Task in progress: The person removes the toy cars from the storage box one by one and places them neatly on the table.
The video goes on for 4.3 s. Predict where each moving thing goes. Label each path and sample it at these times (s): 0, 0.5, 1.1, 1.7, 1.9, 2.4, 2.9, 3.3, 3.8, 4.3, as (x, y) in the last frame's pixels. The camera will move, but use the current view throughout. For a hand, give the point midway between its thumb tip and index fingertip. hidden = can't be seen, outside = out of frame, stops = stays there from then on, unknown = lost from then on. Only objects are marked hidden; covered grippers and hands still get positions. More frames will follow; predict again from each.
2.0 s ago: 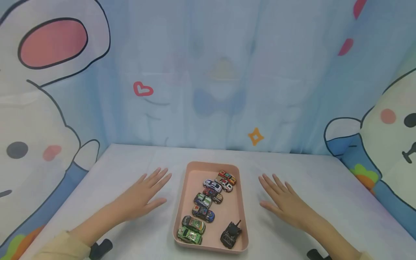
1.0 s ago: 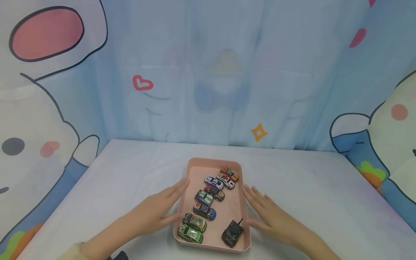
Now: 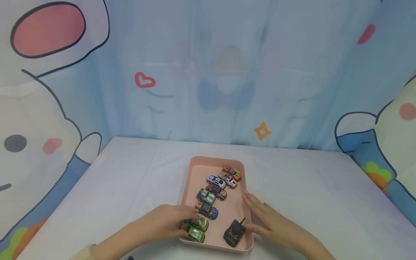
bright green toy car: (194, 233) (194, 233) (195, 235) (195, 235) (196, 235) (198, 236) (202, 236) (207, 235) (205, 217) (171, 188)
left hand: (206, 224) (205, 232) (205, 234) (205, 234) (206, 234) (208, 234) (214, 233) (218, 233) (214, 216) (182, 187)

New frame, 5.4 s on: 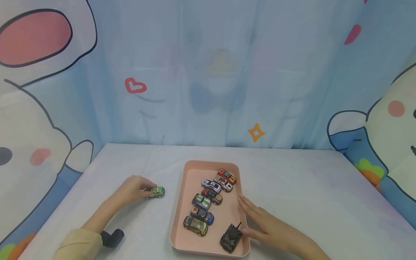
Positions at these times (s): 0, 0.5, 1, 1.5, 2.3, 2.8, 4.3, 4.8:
green and yellow toy car: (196, 225) (196, 225) (196, 225) (198, 227) (199, 228) (200, 230) (202, 219) (181, 194)
left hand: (169, 190) (175, 184) (204, 210) (211, 224) (210, 225) (210, 228) (213, 217) (192, 191)

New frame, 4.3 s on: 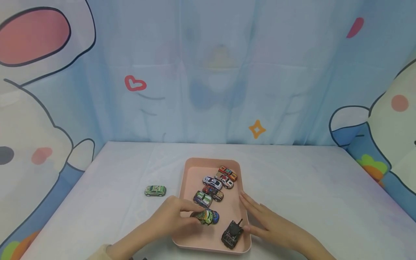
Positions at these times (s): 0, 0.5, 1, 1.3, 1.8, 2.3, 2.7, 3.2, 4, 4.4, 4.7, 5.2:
green and yellow toy car: (203, 216) (181, 191) (159, 173) (155, 169) (157, 173) (157, 178) stops
left hand: (214, 213) (193, 188) (171, 172) (168, 167) (170, 172) (172, 177) (173, 177) (176, 174) (218, 200) (220, 209) stops

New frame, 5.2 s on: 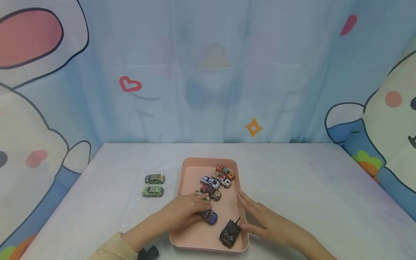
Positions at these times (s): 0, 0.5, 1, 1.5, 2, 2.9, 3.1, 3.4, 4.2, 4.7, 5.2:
blue toy car with orange markings: (208, 216) (209, 214) (200, 218) (203, 215) (207, 217) (193, 200) (181, 193) (162, 191) (147, 205) stops
left hand: (219, 210) (218, 208) (215, 208) (214, 216) (215, 216) (200, 199) (189, 193) (172, 191) (156, 203) (158, 204) (178, 192)

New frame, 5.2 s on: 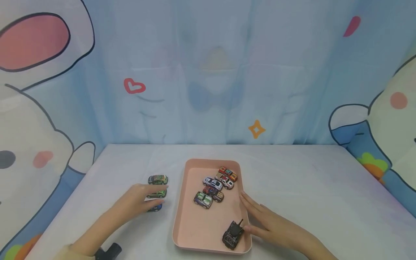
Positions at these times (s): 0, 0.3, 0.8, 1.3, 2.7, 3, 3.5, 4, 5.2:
white and green toy car: (203, 200) (203, 200) (203, 200) (204, 200) (205, 199) (194, 193) (161, 184) (137, 186) (132, 196)
left hand: (180, 193) (203, 189) (215, 194) (215, 195) (214, 194) (203, 190) (173, 183) (149, 185) unknown

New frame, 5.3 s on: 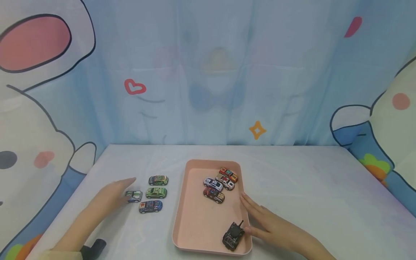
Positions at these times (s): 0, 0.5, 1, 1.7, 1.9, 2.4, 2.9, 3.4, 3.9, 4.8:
dark red and black toy car: (214, 195) (214, 195) (214, 195) (217, 198) (217, 199) (216, 201) (209, 202) (197, 197) (167, 188) (114, 206)
left hand: (149, 187) (200, 175) (221, 189) (227, 191) (227, 192) (226, 196) (219, 197) (206, 194) (181, 188) (129, 204)

